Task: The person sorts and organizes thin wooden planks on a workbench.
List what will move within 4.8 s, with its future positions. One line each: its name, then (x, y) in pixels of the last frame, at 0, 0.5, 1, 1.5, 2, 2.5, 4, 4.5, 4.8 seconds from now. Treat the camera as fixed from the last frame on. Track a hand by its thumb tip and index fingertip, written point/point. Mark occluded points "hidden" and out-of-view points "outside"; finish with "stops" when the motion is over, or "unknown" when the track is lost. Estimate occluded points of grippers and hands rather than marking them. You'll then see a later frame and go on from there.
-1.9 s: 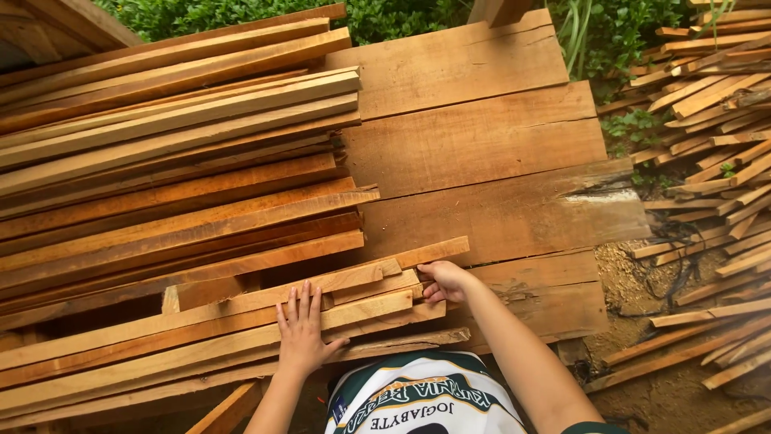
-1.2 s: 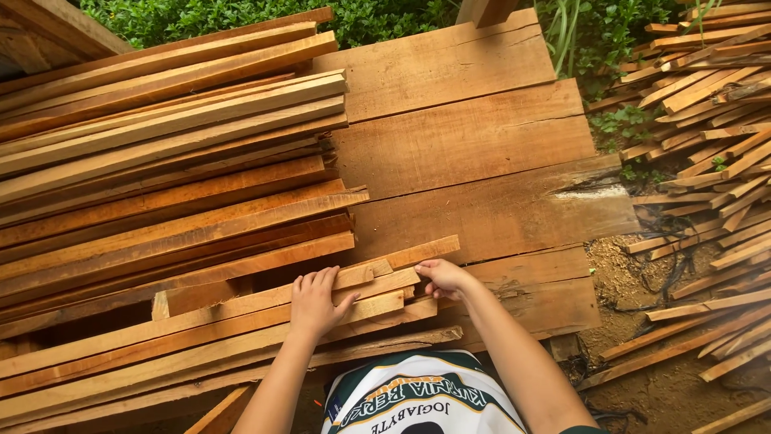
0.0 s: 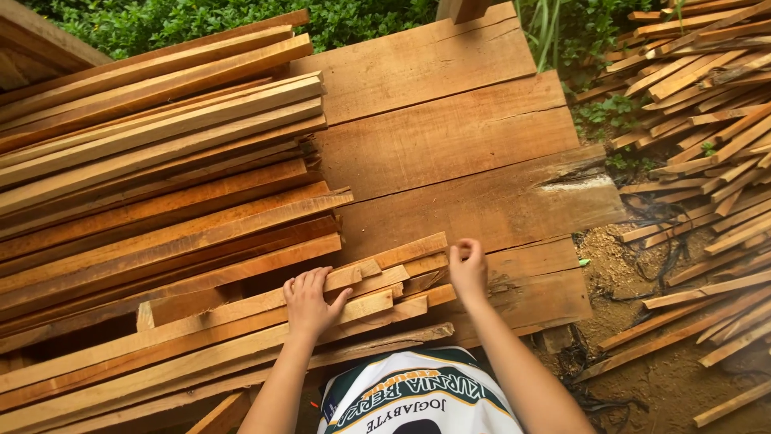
right hand: (453, 248)/(460, 241) (448, 228)/(443, 233) (440, 220)/(425, 231) (437, 270)/(430, 270) (440, 267)/(432, 266) (433, 290)/(435, 278) (439, 218)/(430, 228) (361, 278)/(360, 258) (374, 275)/(375, 253)

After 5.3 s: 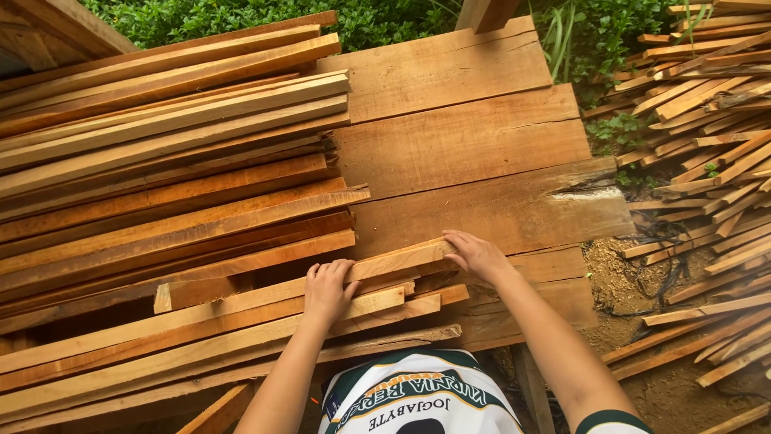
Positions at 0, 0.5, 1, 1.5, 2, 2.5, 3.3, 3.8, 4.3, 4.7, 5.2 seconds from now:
right hand: (445, 257)/(445, 235) (460, 239)/(463, 228) (439, 224)/(438, 225) (446, 252)/(441, 231) (424, 282)/(426, 266) (418, 285)/(426, 270) (416, 283)/(423, 271) (420, 284)/(422, 272) stops

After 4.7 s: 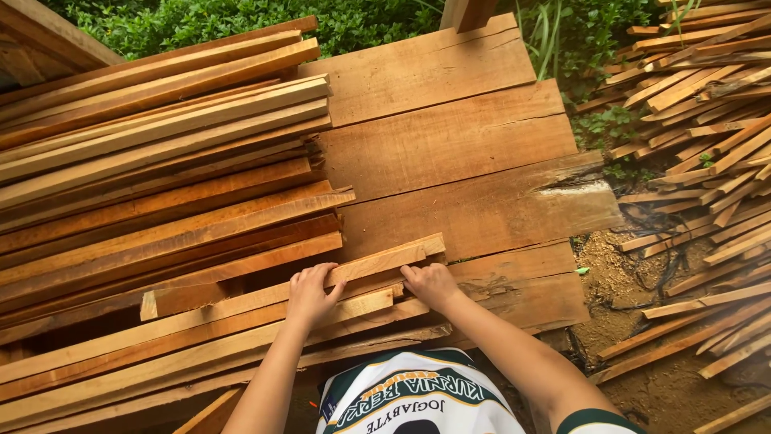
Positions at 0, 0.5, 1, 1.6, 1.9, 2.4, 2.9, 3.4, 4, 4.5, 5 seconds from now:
long pale yellow wooden plank: (199, 351) (199, 351) (199, 351) (199, 351) (199, 351) (199, 351) (199, 351) (196, 359) (216, 353) (220, 347) (220, 347)
left hand: (343, 283)/(334, 266) (343, 282)/(334, 265) (351, 285)/(333, 261) (359, 293)/(336, 267) (360, 297)/(337, 258) (361, 297)/(336, 259) (361, 294)/(337, 258) (361, 292)/(337, 267) (357, 285)/(336, 267) stops
right hand: (404, 283)/(409, 274) (405, 288)/(405, 273) (408, 283)/(409, 275) (445, 272)/(443, 254) (444, 272)/(449, 251) (445, 225)/(442, 236) (404, 297)/(409, 278) (399, 303)/(393, 287) (450, 287)/(447, 270) (460, 256)/(459, 242) (439, 222)/(423, 233)

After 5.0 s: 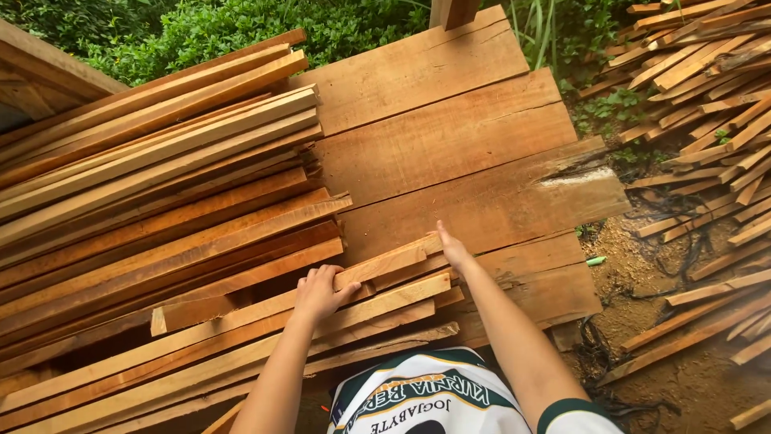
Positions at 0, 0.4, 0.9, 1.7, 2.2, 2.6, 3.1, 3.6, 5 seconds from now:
long tan wooden plank: (214, 327) (214, 327) (214, 327) (219, 320) (217, 322) (220, 319) (227, 317) stops
long pale yellow wooden plank: (229, 357) (229, 357) (229, 357) (229, 357) (229, 357) (229, 357) (229, 357) (229, 357) (203, 370)
left hand: (357, 285)/(339, 269) (359, 285)/(340, 269) (358, 286)/(339, 270) (356, 280)/(344, 266) (355, 280)/(343, 266) (364, 276)/(350, 260) (370, 272)/(360, 255) (359, 276)/(348, 260) (317, 331)/(296, 298)
right hand: (439, 220)/(425, 232) (463, 271)/(453, 267) (450, 285)/(455, 261) (436, 222)/(426, 226) (443, 220)/(427, 222) (447, 216)/(427, 222) (443, 218)/(423, 228) (434, 224)/(430, 226) (354, 320)/(347, 285)

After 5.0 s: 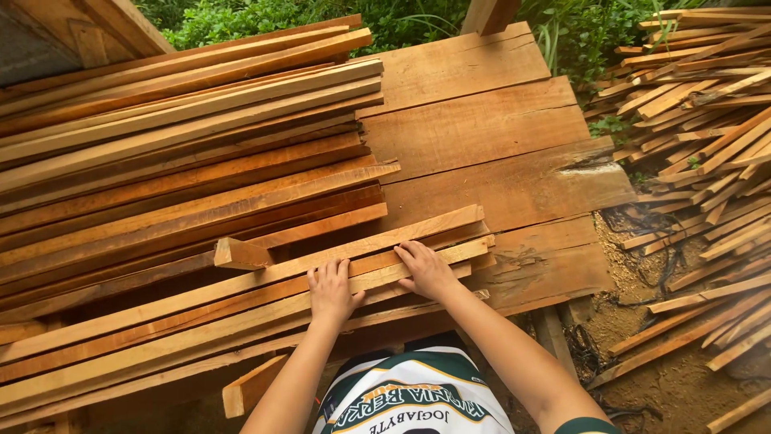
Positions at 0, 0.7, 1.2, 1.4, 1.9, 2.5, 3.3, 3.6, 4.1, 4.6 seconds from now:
long pale yellow wooden plank: (245, 323) (270, 311) (299, 307) (305, 301) stops
reddish-brown wooden plank: (229, 307) (264, 297) stops
left hand: (362, 293)/(344, 259) (387, 285)/(372, 255) (424, 266)/(410, 246) (414, 257)/(402, 245) (427, 283)/(394, 231) (425, 281)/(396, 229) (423, 283)/(396, 229) (421, 283)/(393, 230) (421, 280)/(392, 227) (413, 259)/(391, 225)
right hand: (402, 281)/(398, 246) (428, 275)/(421, 245) (457, 260)/(460, 246) (457, 241)/(472, 234) (448, 246)/(470, 236) (493, 218)/(502, 213) (473, 194)/(464, 210) (477, 228)/(480, 228) (473, 185)/(468, 203) (475, 229)/(468, 230)

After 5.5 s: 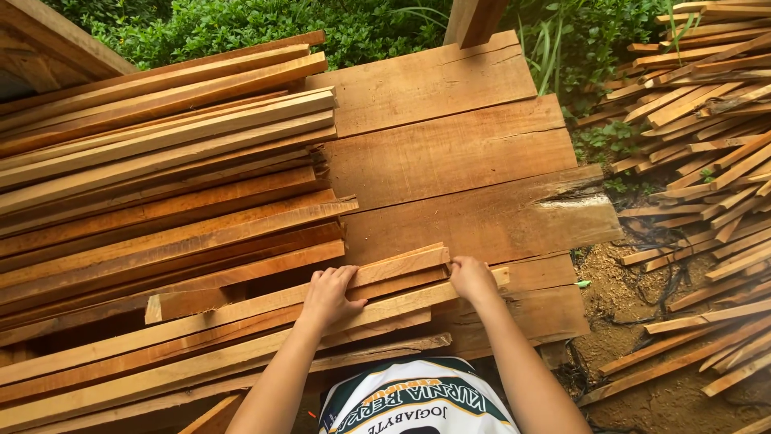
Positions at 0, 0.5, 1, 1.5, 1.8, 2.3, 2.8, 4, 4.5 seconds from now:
long pale yellow wooden plank: (253, 347) (253, 347) (253, 347) (253, 347) (253, 347) (248, 350) (235, 358) stops
light brown wooden plank: (222, 370) (222, 370) (222, 370) (222, 370) (222, 370) (222, 370) (222, 370) (224, 372) (240, 369)
left hand: (364, 303)/(354, 267) (369, 294)/(356, 265) (368, 288)/(353, 269) (368, 286)/(353, 269) (378, 318)/(352, 265) (371, 325)/(353, 279) (365, 348)/(350, 279) stops
right hand: (449, 266)/(453, 263) (448, 227)/(443, 243) (452, 223)/(441, 239) (436, 221)/(424, 236) (496, 228)/(498, 227) (492, 253)/(485, 259) (468, 258)/(458, 258) (426, 325)/(432, 303) (463, 312)/(468, 290)

